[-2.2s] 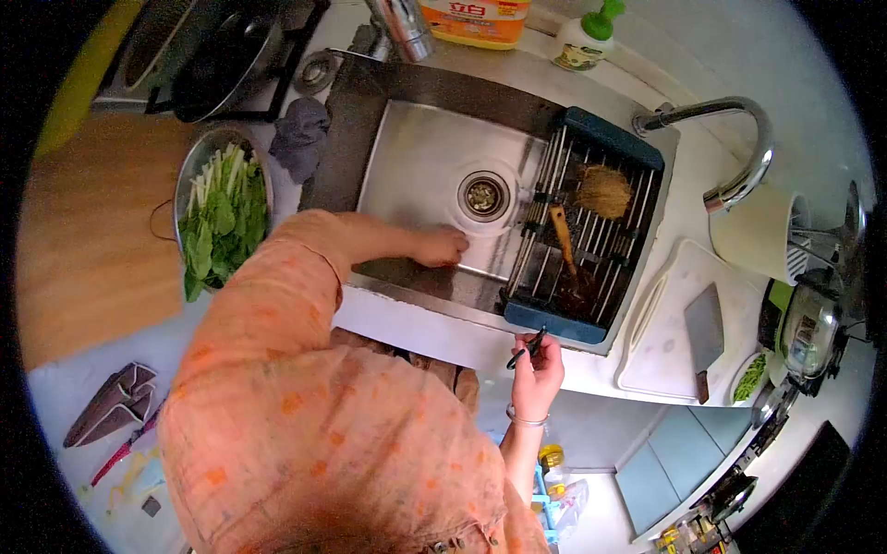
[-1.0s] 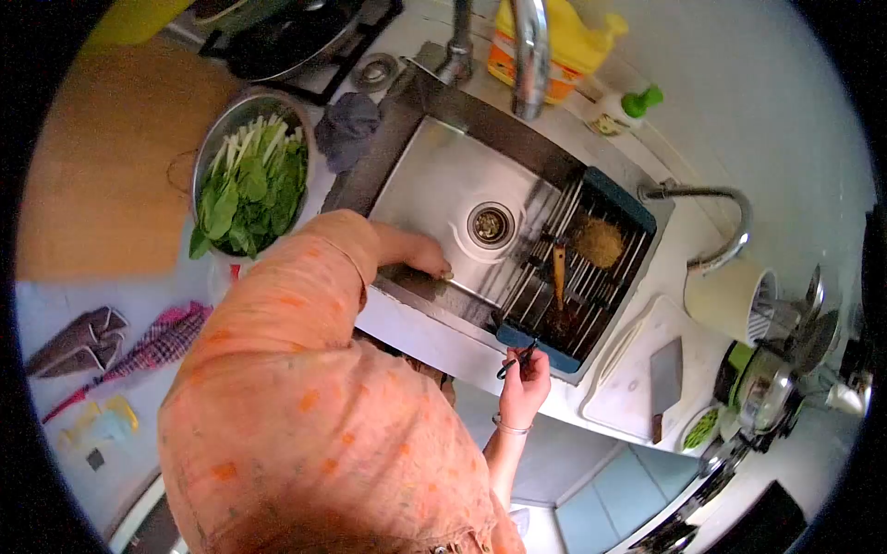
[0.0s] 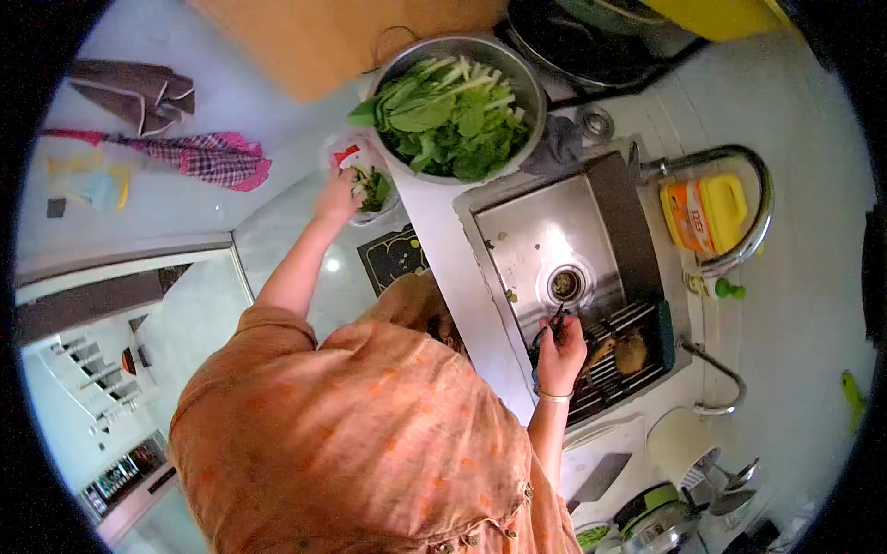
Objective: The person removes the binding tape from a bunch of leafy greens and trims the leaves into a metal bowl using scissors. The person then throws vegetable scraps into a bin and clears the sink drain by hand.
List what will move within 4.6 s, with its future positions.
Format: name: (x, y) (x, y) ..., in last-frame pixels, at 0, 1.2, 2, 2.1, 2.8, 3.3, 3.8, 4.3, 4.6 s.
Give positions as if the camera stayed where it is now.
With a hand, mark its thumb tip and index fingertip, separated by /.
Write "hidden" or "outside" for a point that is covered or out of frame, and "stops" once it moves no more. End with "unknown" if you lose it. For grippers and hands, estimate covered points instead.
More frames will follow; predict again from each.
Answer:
black scissors: (556, 325) (549, 398) (540, 407) (540, 408) (559, 385) (563, 347) (567, 395) (544, 414) (547, 414)
small vegetable scraps: (510, 295) (510, 295) hidden hidden (511, 254) hidden hidden hidden hidden
left hand: (361, 189)/(354, 179) (531, 255)/(538, 257) (509, 280)/(507, 277) (508, 283)/(509, 281) (518, 273)/(517, 268) (355, 186)/(350, 178) (558, 285)/(556, 282) (565, 287)/(567, 289) (568, 290)/(569, 290)
right hand: (545, 328)/(553, 325) (545, 396)/(551, 396) (537, 405)/(541, 405) (536, 405)/(540, 405) (556, 383)/(561, 383) (554, 349)/(563, 345) (565, 393)/(570, 395) (541, 410)/(544, 411) (544, 411)/(547, 412)

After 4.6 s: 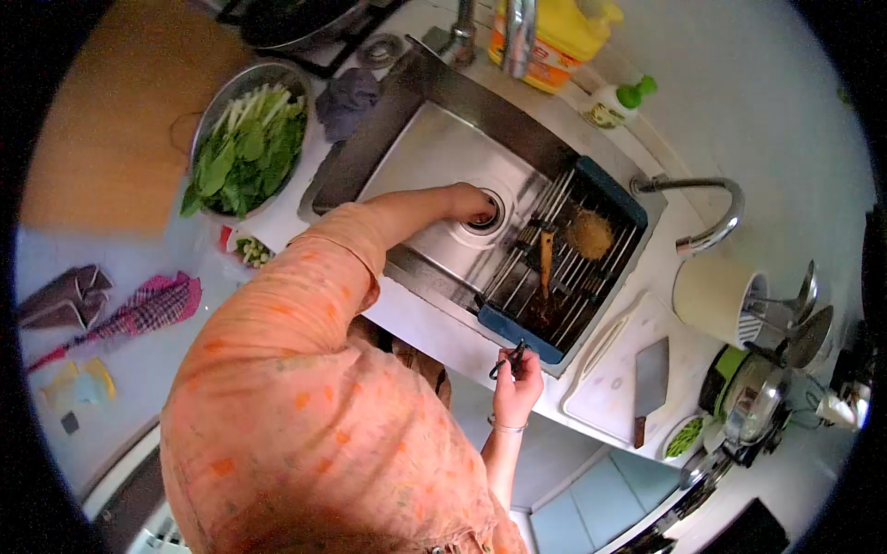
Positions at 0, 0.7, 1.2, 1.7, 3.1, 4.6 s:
black scissors: (511, 360) (414, 312) (323, 351) (314, 362) (511, 352) (416, 253)
metal sink drain strainer: (484, 212) (301, 232) (228, 257) hidden (489, 213) (397, 225)
left hand: (476, 217)/(478, 216) (293, 277)/(286, 267) (218, 261)/(219, 261) (251, 278)/(251, 278) (474, 226)/(475, 224) (188, 167)/(191, 166)
right hand: (504, 358)/(510, 358) (404, 318)/(408, 312) (318, 354)/(321, 349) (308, 366)/(315, 358) (506, 353)/(517, 348) (410, 242)/(406, 240)

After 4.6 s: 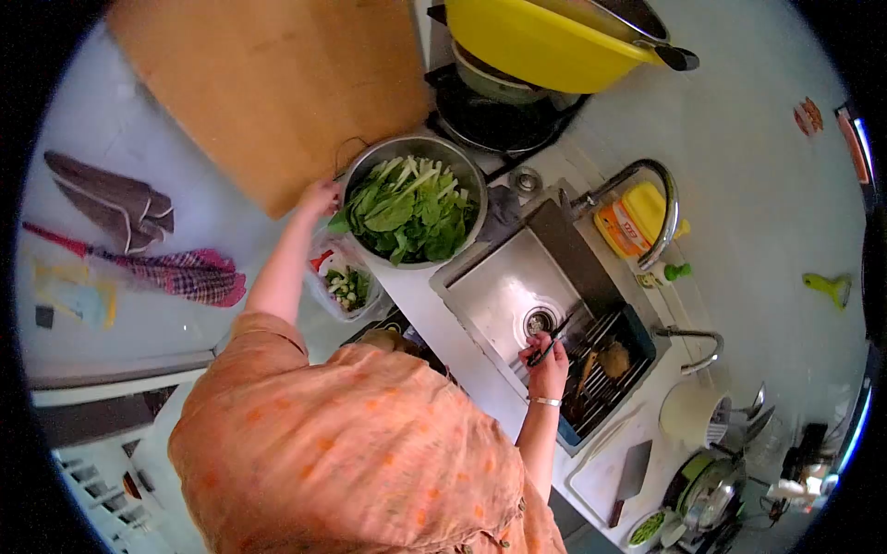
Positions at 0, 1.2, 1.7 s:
black scissors: (546, 343) (579, 391) (606, 306)
metal bowl of leafy greens: (413, 202) (530, 300) (542, 295)
left hand: (337, 185)/(335, 184) (491, 287)/(485, 291) (571, 203)/(578, 181)
right hand: (548, 336)/(539, 334) (582, 384)/(579, 381) (600, 306)/(617, 305)

